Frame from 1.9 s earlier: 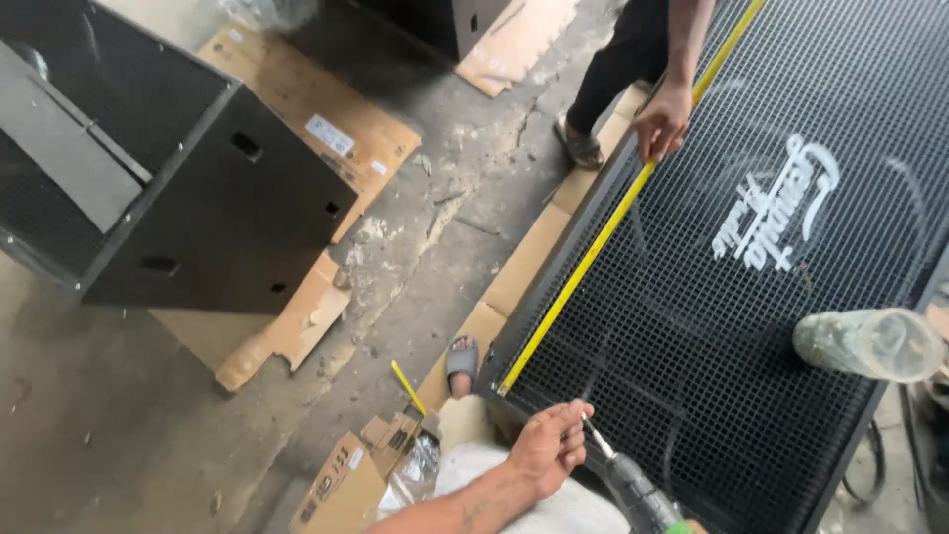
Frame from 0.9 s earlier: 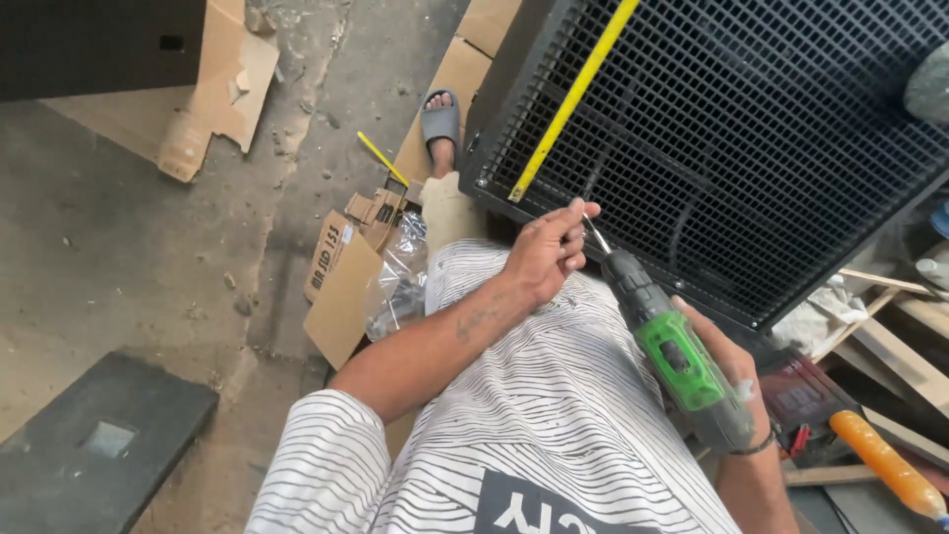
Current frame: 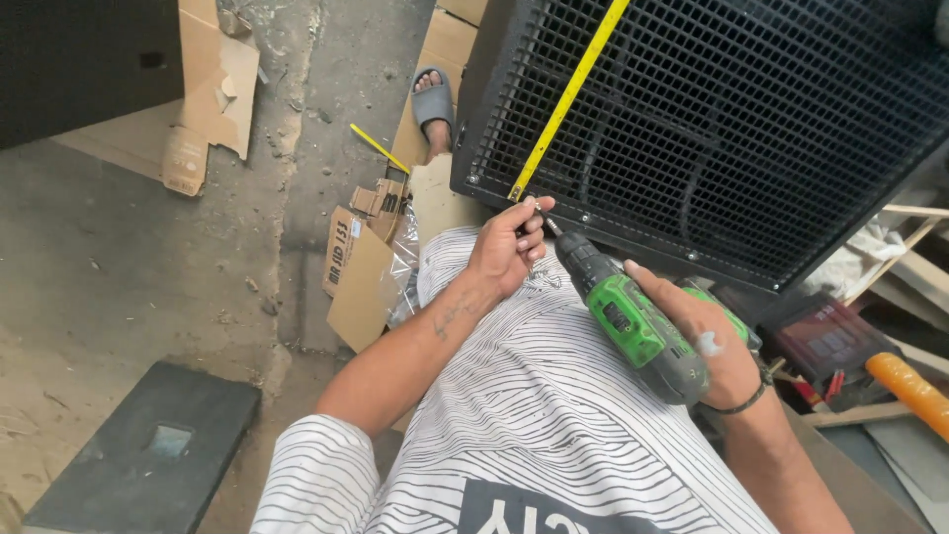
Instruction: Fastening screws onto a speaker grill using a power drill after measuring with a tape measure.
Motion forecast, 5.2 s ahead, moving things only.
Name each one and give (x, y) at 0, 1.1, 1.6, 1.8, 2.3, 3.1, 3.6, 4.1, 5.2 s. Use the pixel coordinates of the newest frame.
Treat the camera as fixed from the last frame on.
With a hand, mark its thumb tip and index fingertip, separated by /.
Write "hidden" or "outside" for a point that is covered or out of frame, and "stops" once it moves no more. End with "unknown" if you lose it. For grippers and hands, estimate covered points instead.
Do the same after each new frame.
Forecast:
green cordless drill: (626, 322) (617, 239) (636, 160) (627, 151) (631, 108) (614, 71) (607, 44) (602, 34) (613, 25)
metal screwdriver bit: (550, 224) (561, 119) (577, 30) (566, 23) outside outside outside outside outside
small silver screw: (537, 208) (536, 130) (548, 76) (545, 81) (548, 59) (546, 51) outside stops
left hand: (535, 199)/(553, 200) (540, 107)/(561, 109) (551, 42)/(576, 43) (544, 44)/(569, 44) (548, 14)/(573, 16) outside/(571, 0) (532, 16)/(555, 24) (468, 41)/(498, 29) (475, 47)/(485, 51)
right hand: (631, 340)/(626, 257) (618, 254)/(627, 172) (635, 174)/(652, 79) (625, 169)/(640, 83) (631, 125)/(652, 35) (618, 113)/(638, 6) (612, 71)/outside (615, 63)/outside (615, 52)/outside

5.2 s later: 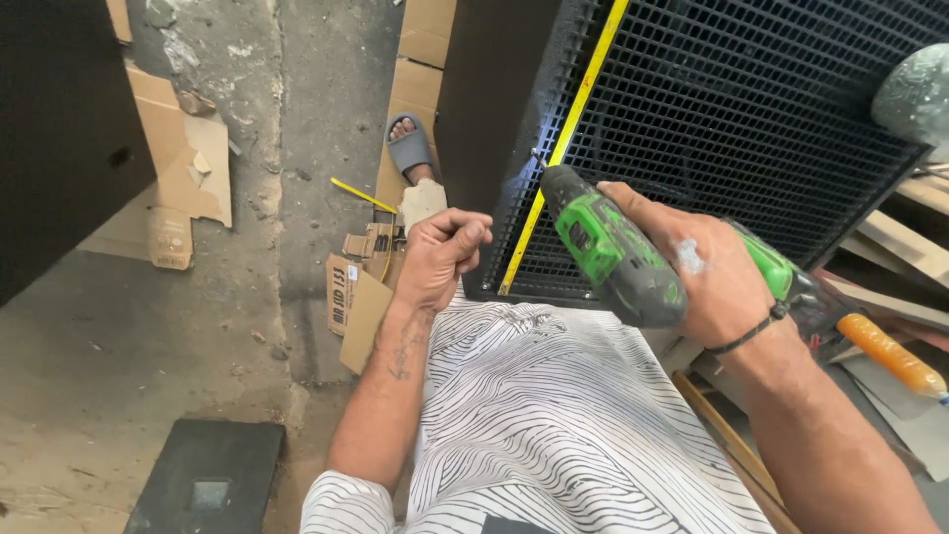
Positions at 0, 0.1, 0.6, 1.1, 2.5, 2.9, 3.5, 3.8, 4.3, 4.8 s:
green cordless drill: (608, 246) (607, 252) (677, 332) (703, 333) hidden hidden (517, 489) (582, 503) (574, 498) (521, 465)
metal screwdriver bit: (541, 163) (543, 164) hidden hidden outside outside outside (444, 431) (542, 339) (494, 317)
left hand: (481, 226)/(489, 220) (481, 208)/(490, 202) (535, 163)/(540, 174) (531, 169)/(537, 168) outside (302, 2)/(301, 16) outside/(309, 518) outside outside outside
right hand: (614, 274)/(603, 188) (624, 264)/(602, 188) (667, 339)/(666, 257) (647, 354)/(667, 268) unknown

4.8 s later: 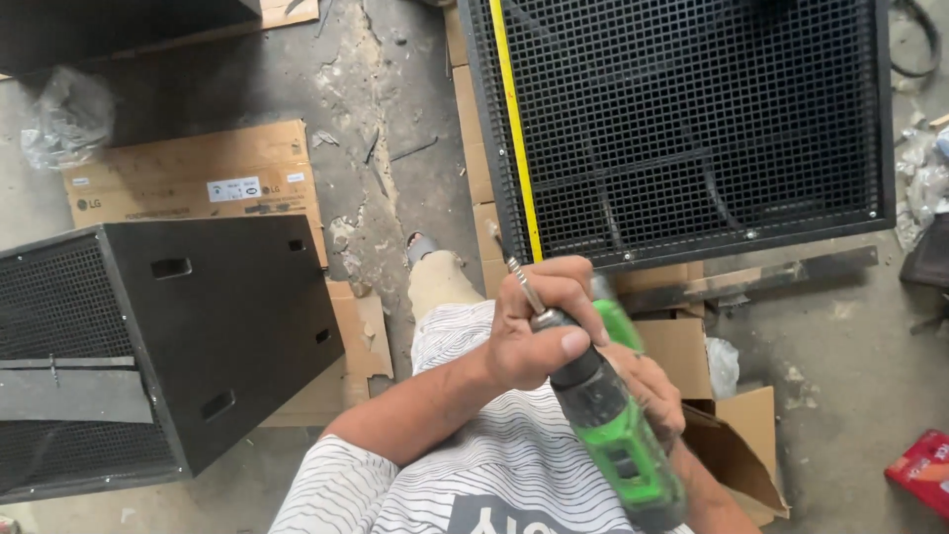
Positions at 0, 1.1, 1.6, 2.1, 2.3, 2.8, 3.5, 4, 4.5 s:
green cordless drill: (614, 438) (500, 279) (475, 254) (467, 237) (468, 189) (459, 35) outside outside outside
metal screwdriver bit: (517, 276) (480, 162) (461, 142) (465, 131) (466, 95) outside outside outside outside
small silver screw: hidden (481, 156) (458, 123) (464, 107) (471, 94) (482, 88) (486, 68) stops
left hand: (585, 341)/(604, 343) (458, 81)/(472, 86) (446, 29)/(466, 44) (449, 13)/(464, 27) (455, 5)/(462, 24) (464, 22)/(478, 34) (459, 13)/(482, 22) (461, 13)/(481, 21) (466, 7)/(482, 24)
right hand: (610, 380)/(611, 384) (467, 264)/(512, 240) (467, 254)/(501, 223) (483, 231)/(498, 208) (481, 185)/(499, 165) (474, 9)/(481, 46) outside outside outside

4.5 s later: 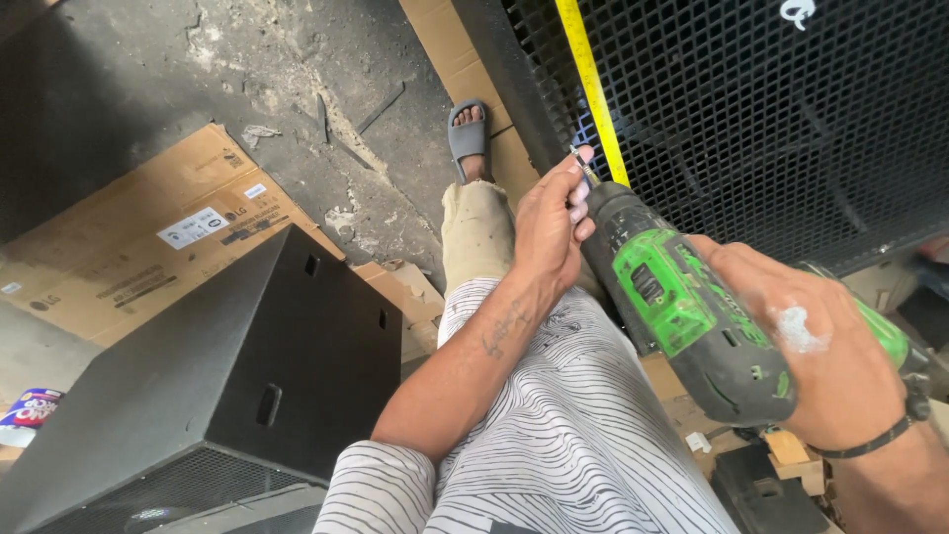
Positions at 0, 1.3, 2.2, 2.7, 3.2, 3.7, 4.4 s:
green cordless drill: (675, 294) (679, 279) (663, 252) outside (764, 496) (657, 428) (582, 436)
metal screwdriver bit: (587, 172) (585, 159) hidden hidden (669, 434) (586, 354) (506, 351)
small silver screw: (575, 153) (584, 149) (572, 139) (567, 128) stops
left hand: (578, 168)/(585, 150) (581, 166)/(595, 145) (534, 261)/(547, 229) (525, 378)/(526, 349) (574, 429)/(573, 414) (511, 424)/(514, 419) (399, 406)/(394, 406)
right hand: (695, 349)/(672, 254) (700, 322)/(672, 231) (697, 282)/(665, 217) (835, 313)/(944, 254) (722, 500)/(738, 500) (624, 441)/(633, 429) (545, 444)/(554, 440)

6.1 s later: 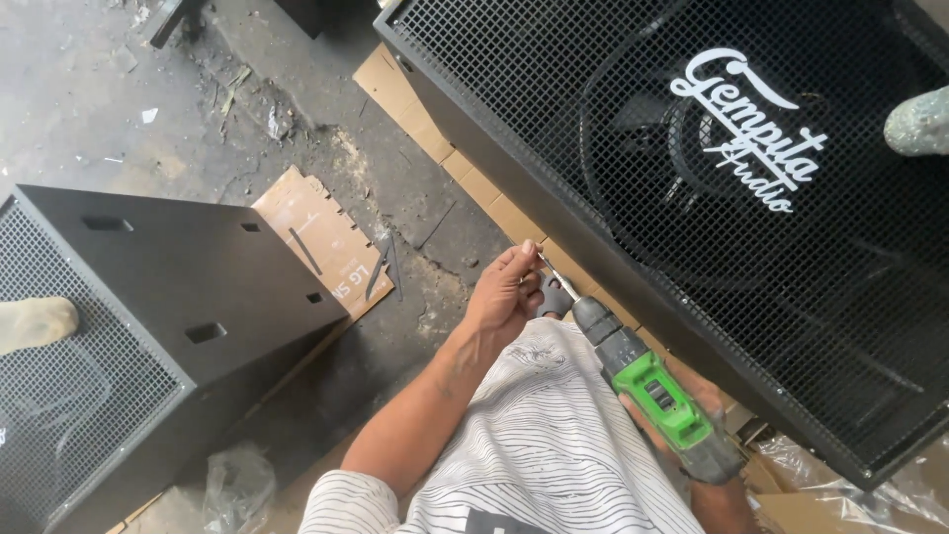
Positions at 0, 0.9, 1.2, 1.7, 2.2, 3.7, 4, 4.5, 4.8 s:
green cordless drill: (660, 395) (505, 256) (434, 194) (447, 159) (461, 118) (458, 69) (462, 70) (464, 58) (463, 50)
metal screwdriver bit: (562, 280) (464, 152) (440, 108) (474, 97) (471, 68) (468, 33) (470, 36) (468, 27) (466, 22)
small silver screw: (540, 255) (469, 161) (459, 153) (487, 174) (479, 164) (479, 158) (482, 157) (483, 156) (486, 148)
left hand: (533, 242)/(539, 256) (442, 90)/(450, 102) (442, 79)/(443, 89) (478, 107)/(486, 114) (471, 103)/(481, 107) (469, 100)/(482, 105) (471, 101)/(485, 104) (471, 101)/(484, 103) (472, 94)/(484, 92)
right hand: (633, 414)/(643, 381) (500, 261)/(522, 219) (442, 199)/(466, 163) (443, 169)/(486, 137) (457, 133)/(493, 97) (454, 82)/(487, 53) (457, 85)/(490, 53) (456, 78)/(492, 38) (454, 67)/(489, 31)

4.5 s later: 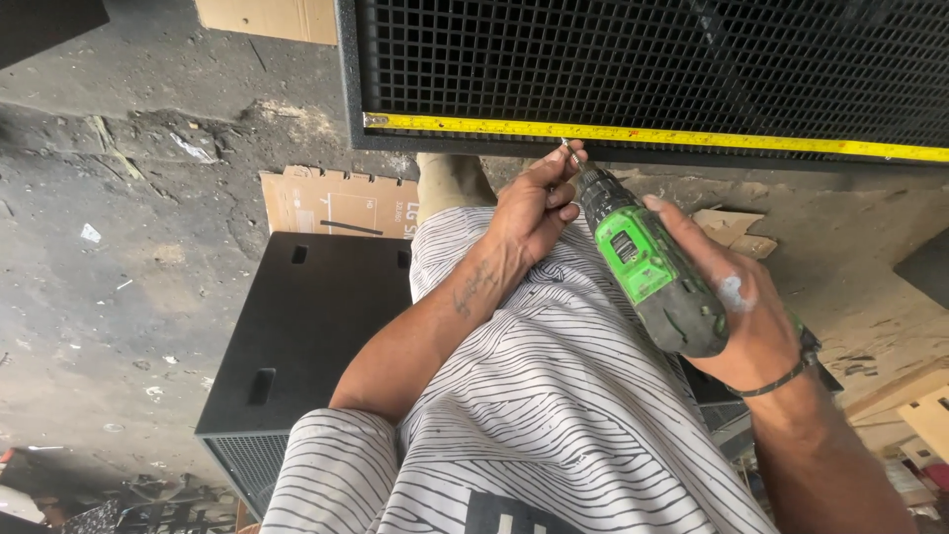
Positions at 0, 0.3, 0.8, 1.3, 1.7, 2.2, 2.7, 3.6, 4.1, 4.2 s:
green cordless drill: (642, 260) (641, 259) (635, 256) (633, 252) (633, 248) (687, 295) (869, 367) (927, 348) (941, 344) (945, 343)
metal screwdriver bit: (575, 159) (573, 159) (566, 159) (563, 157) (561, 157) (596, 184) (751, 255) (813, 242) stops
small silver screw: hidden hidden hidden hidden hidden hidden (694, 220) (776, 218) (770, 222) (764, 222)
left hand: (564, 157)/(581, 146) (566, 155)/(586, 149) (566, 157)/(586, 149) (570, 158)/(587, 149) (564, 167)/(579, 161) (544, 215)/(548, 183) (684, 210)/(691, 196) (767, 217)/(772, 212) (762, 216)/(766, 220) (759, 213)/(760, 218)
right hand: (658, 303)/(659, 200) (654, 299)/(651, 195) (649, 300)/(642, 193) (643, 301)/(640, 188) (645, 299)/(636, 184) (688, 315)/(698, 234) outside/(863, 317) outside/(904, 296) outside/(917, 291) outside/(919, 289)

